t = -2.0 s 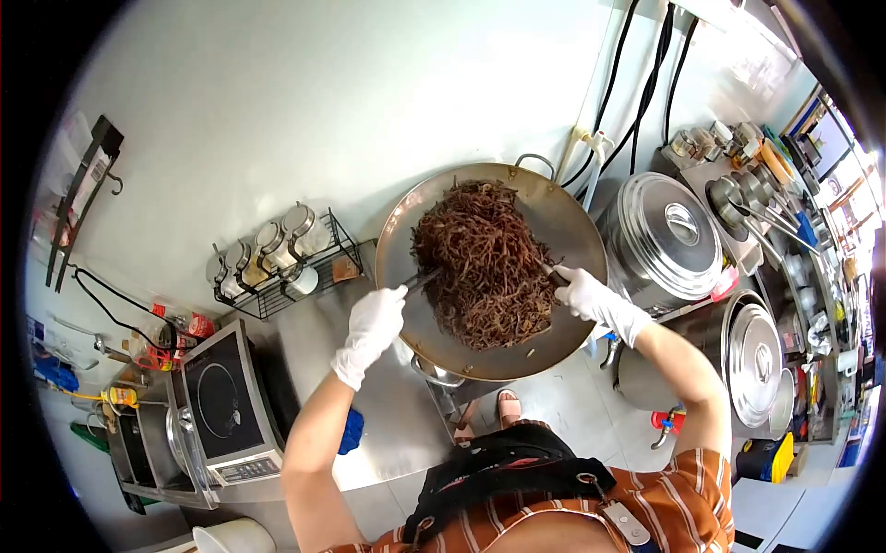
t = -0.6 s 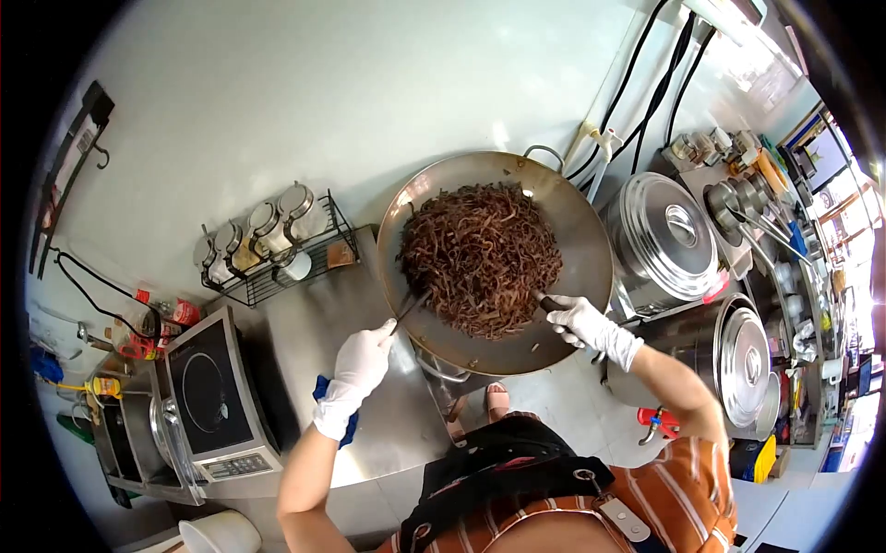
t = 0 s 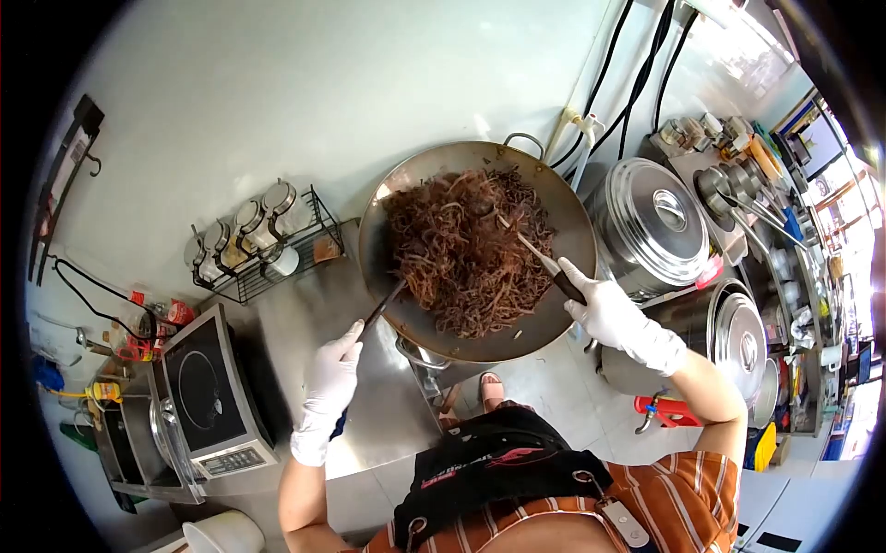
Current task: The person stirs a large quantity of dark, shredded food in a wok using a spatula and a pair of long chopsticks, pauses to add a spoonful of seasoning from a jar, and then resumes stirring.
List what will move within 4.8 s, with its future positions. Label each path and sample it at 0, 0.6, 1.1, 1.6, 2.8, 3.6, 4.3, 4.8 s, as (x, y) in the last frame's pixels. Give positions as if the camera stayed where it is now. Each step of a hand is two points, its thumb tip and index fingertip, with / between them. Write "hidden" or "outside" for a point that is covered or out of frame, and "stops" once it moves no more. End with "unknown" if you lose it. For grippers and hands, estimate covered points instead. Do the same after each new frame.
metal spatula with dark handle: (534, 250) (582, 282) (506, 287) (544, 267) (585, 229) (534, 243) (541, 262) (560, 259)
pair of long dark chopsticks: (382, 307) (370, 314) (399, 308) (408, 299) (333, 256) (389, 256) (380, 314) (364, 310)
pile of dark shredded food: (468, 250) (448, 258) (454, 241) (467, 236) (472, 254) (468, 236) (457, 278) (451, 277)
left hand: (360, 345)/(360, 324) (345, 342)/(348, 327) (382, 343)/(384, 323) (393, 341)/(391, 317) (277, 273)/(287, 265) (371, 279)/(370, 268) (350, 350)/(351, 329) (332, 342)/(334, 324)
right hand: (575, 308)/(569, 259) (630, 271)/(645, 273) (516, 306)/(514, 309) (552, 297)/(551, 289) (642, 277)/(641, 254) (551, 279)/(549, 251) (627, 311)/(590, 270) (637, 262)/(638, 250)

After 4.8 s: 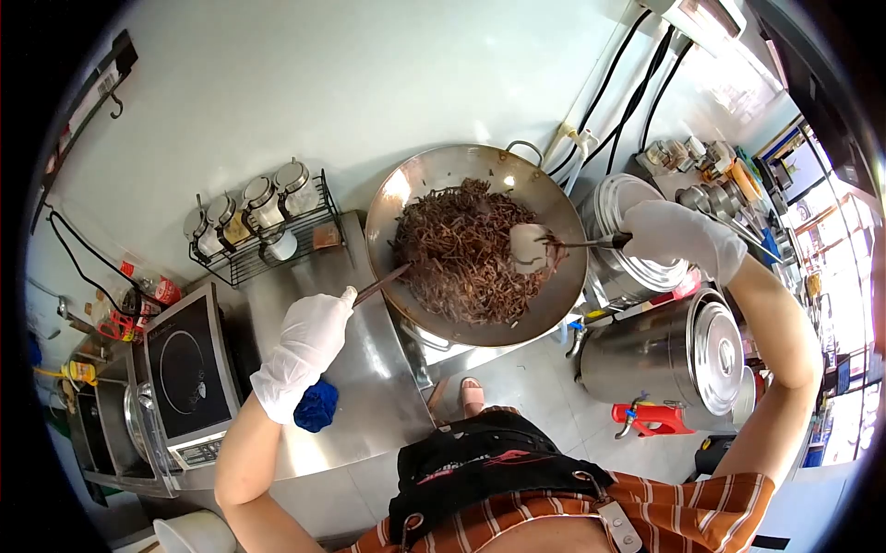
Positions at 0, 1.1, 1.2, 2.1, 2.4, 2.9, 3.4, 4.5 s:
metal spatula with dark handle: (565, 245) (543, 255) (551, 252) (571, 244) (543, 273) (531, 266) (534, 263) (530, 247)
pair of long dark chopsticks: (379, 283) (402, 283) (397, 286) (354, 261) (355, 254) (409, 272) (412, 277) (430, 193)
pile of dark shredded food: (472, 252) (479, 232) (479, 235) (469, 239) (465, 235) (479, 224) (481, 235) (507, 239)
left hand: (345, 313)/(347, 296) (378, 330)/(375, 312) (373, 326)/(371, 308) (322, 282)/(320, 276) (323, 263)/(318, 262) (399, 299)/(395, 287) (405, 305)/(399, 288) (396, 174)/(381, 175)
right hand: (633, 249)/(633, 239) (556, 282)/(562, 284) (566, 281)/(572, 277) (625, 250)/(637, 247) (569, 277)/(586, 281) (534, 289)/(539, 296) (544, 299)/(552, 292) (573, 304)/(578, 275)

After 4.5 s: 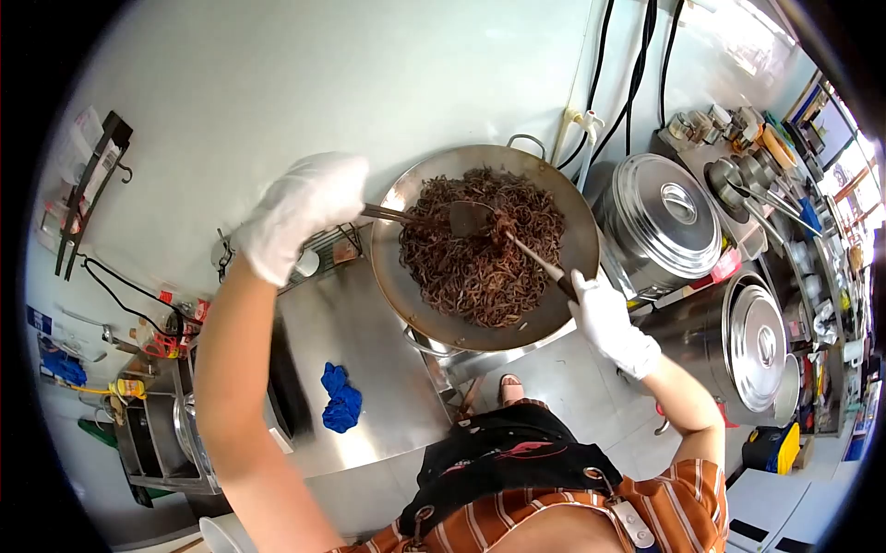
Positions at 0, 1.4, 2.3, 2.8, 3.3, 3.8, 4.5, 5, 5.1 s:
metal spatula with dark handle: (523, 247) (577, 210) (520, 256) (558, 225) (528, 213) (555, 253) (534, 240) (543, 207) (543, 205)
pair of long dark chopsticks: (390, 214) (357, 233) (389, 293) (364, 302) (345, 274) (360, 265) (413, 281) (401, 276) (385, 273)
pile of dark shredded food: (482, 246) (455, 245) (465, 256) (451, 272) (443, 265) (453, 252) (470, 235) (463, 253) (461, 255)
left hand: (354, 202)/(343, 205) (318, 244)/(321, 242) (353, 327)/(358, 313) (316, 329)/(322, 315) (297, 298)/(301, 290) (326, 272)/(323, 272) (405, 303)/(405, 295) (387, 296)/(388, 287) (371, 292)/(372, 286)
right hand: (574, 304)/(577, 273) (628, 225)/(636, 225) (594, 328)/(583, 290) (654, 280)/(640, 247) (603, 222)/(601, 205) (583, 247)/(604, 249) (550, 273)/(561, 272) (598, 252)/(607, 245) (609, 251)/(617, 244)

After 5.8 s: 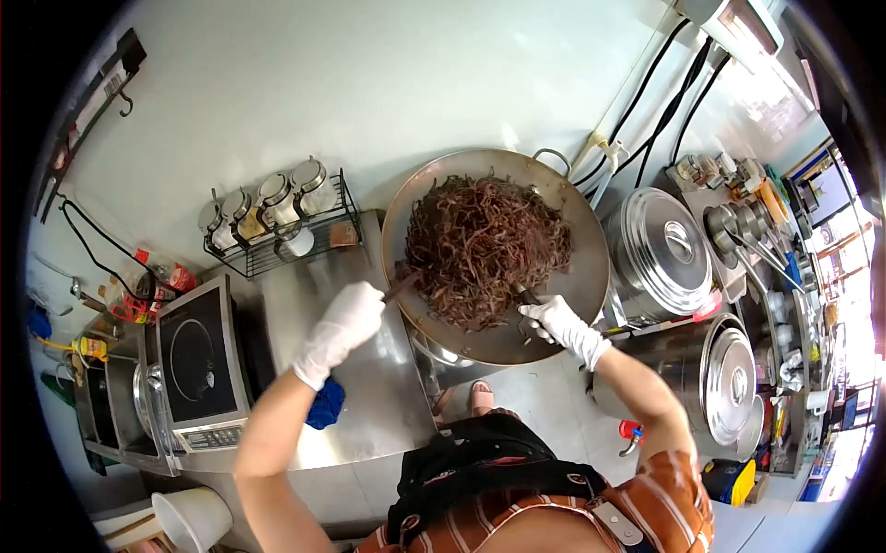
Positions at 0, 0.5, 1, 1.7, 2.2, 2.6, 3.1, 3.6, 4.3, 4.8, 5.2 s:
metal spatula with dark handle: (523, 293) (536, 287) (549, 249) (560, 229) (596, 286) (515, 299) (548, 279) (550, 267) (565, 248) (569, 228) (548, 234)
pair of long dark chopsticks: (400, 288) (428, 292) (445, 267) (433, 227) (390, 275) (398, 283) (435, 273) (436, 256) (435, 207) (428, 267) (443, 237)
pile of dark shredded food: (486, 249) (490, 248) (494, 243) (496, 271) (488, 268) (484, 248) (495, 239) (496, 234) (493, 234) (493, 253) (496, 261)
left hand: (381, 307)/(378, 306) (415, 323)/(413, 313) (425, 308)/(427, 289) (378, 233)/(373, 234) (333, 268)/(333, 267) (376, 302)/(372, 306) (416, 308)/(414, 300) (417, 301)/(413, 291) (399, 297)/(394, 280) (398, 303)/(394, 290) (399, 240)/(397, 241)
right hand: (525, 310)/(536, 322) (534, 315)/(541, 320) (562, 304)/(574, 293) (617, 299)/(624, 273) (647, 294)/(670, 293) (519, 318)/(524, 328) (549, 308)/(556, 317) (550, 301)/(555, 312) (571, 293)/(577, 300) (594, 295)/(603, 280) (627, 297)/(626, 256)

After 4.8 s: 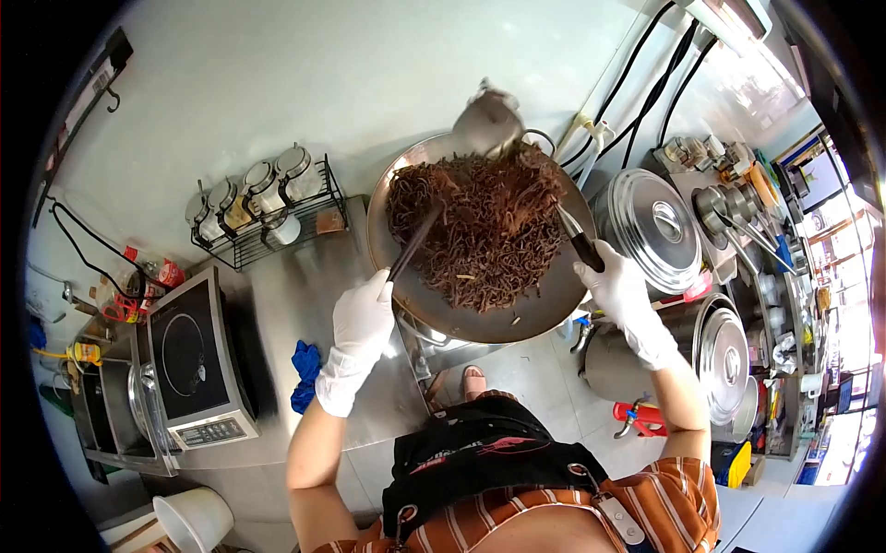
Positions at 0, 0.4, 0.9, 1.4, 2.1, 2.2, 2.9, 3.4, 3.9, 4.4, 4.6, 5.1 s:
metal spatula with dark handle: (554, 202) (532, 207) (534, 193) (541, 194) (541, 226) (544, 213) (603, 227) (541, 224) (530, 263) (590, 224) (595, 242) (533, 265)
pair of long dark chopsticks: (413, 245) (426, 214) (398, 202) (361, 211) (358, 218) (358, 217) (355, 201) (423, 219) (396, 281) (394, 305) (374, 275) (387, 269)
pile of dark shredded food: (478, 228) (480, 234) (492, 236) (480, 239) (480, 237) (479, 236) (477, 226) (479, 223) (479, 244) (480, 253) (477, 252) (473, 230)
left hand: (383, 282)/(380, 269) (383, 217)/(382, 220) (341, 209)/(328, 221) (312, 217)/(297, 230) (312, 220)/(301, 238) (312, 220)/(302, 238) (308, 220)/(307, 214) (404, 238)/(403, 231) (357, 320)/(361, 299) (350, 340)/(359, 318) (327, 314)/(333, 298) (370, 288)/(372, 287)
right hand: (582, 268)/(590, 253) (614, 268)/(612, 227) (601, 216)/(601, 209) (630, 230)/(618, 203) (621, 252)/(598, 216) (620, 244)/(604, 211) (649, 233)/(672, 239) (548, 256)/(558, 252) (590, 344)/(585, 307) (663, 300)/(663, 258) (656, 249)/(658, 242) (535, 287)/(547, 293)

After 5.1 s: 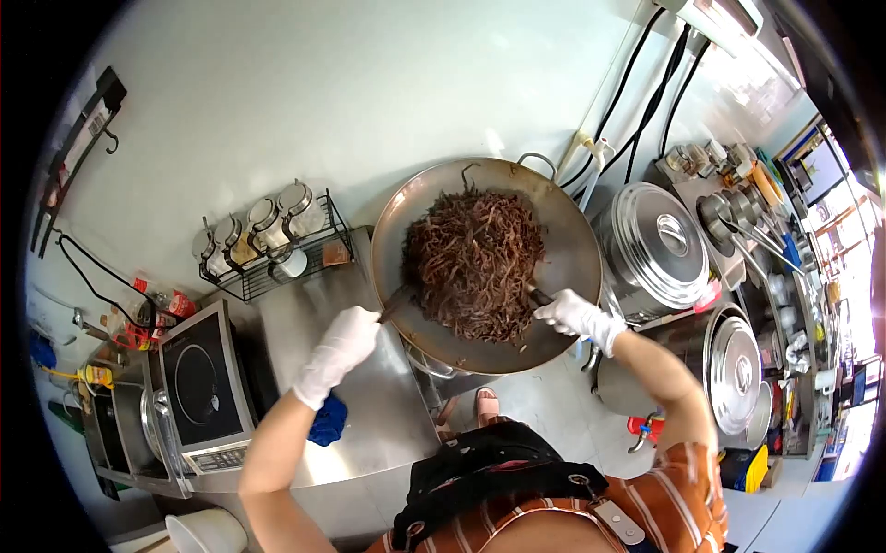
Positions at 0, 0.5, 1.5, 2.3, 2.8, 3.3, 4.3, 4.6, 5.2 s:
metal spatula with dark handle: (537, 294) (541, 286) (527, 221) (526, 305) (546, 286) (553, 249) (550, 249) (540, 259) (566, 288)
pair of long dark chopsticks: (392, 306) (427, 300) (389, 295) (394, 310) (424, 300) (422, 307) (405, 254) (418, 273) (391, 333)
pile of dark shredded food: (475, 263) (484, 257) (484, 281) (478, 264) (483, 251) (487, 268) (479, 264) (480, 264) (478, 291)
left hand: (376, 324)/(378, 323) (414, 332)/(418, 323) (356, 322)/(358, 310) (367, 328)/(368, 334) (413, 329)/(410, 316) (399, 338)/(398, 320) (391, 281)/(389, 283) (404, 299)/(403, 290) (356, 365)/(362, 345)
right hand: (539, 315)/(552, 321) (542, 313)/(555, 302) (598, 232)/(600, 222) (533, 323)/(547, 328) (548, 319)/(557, 313) (589, 315)/(600, 297) (560, 275)/(571, 278) (551, 297)/(561, 285) (639, 358)/(639, 325)

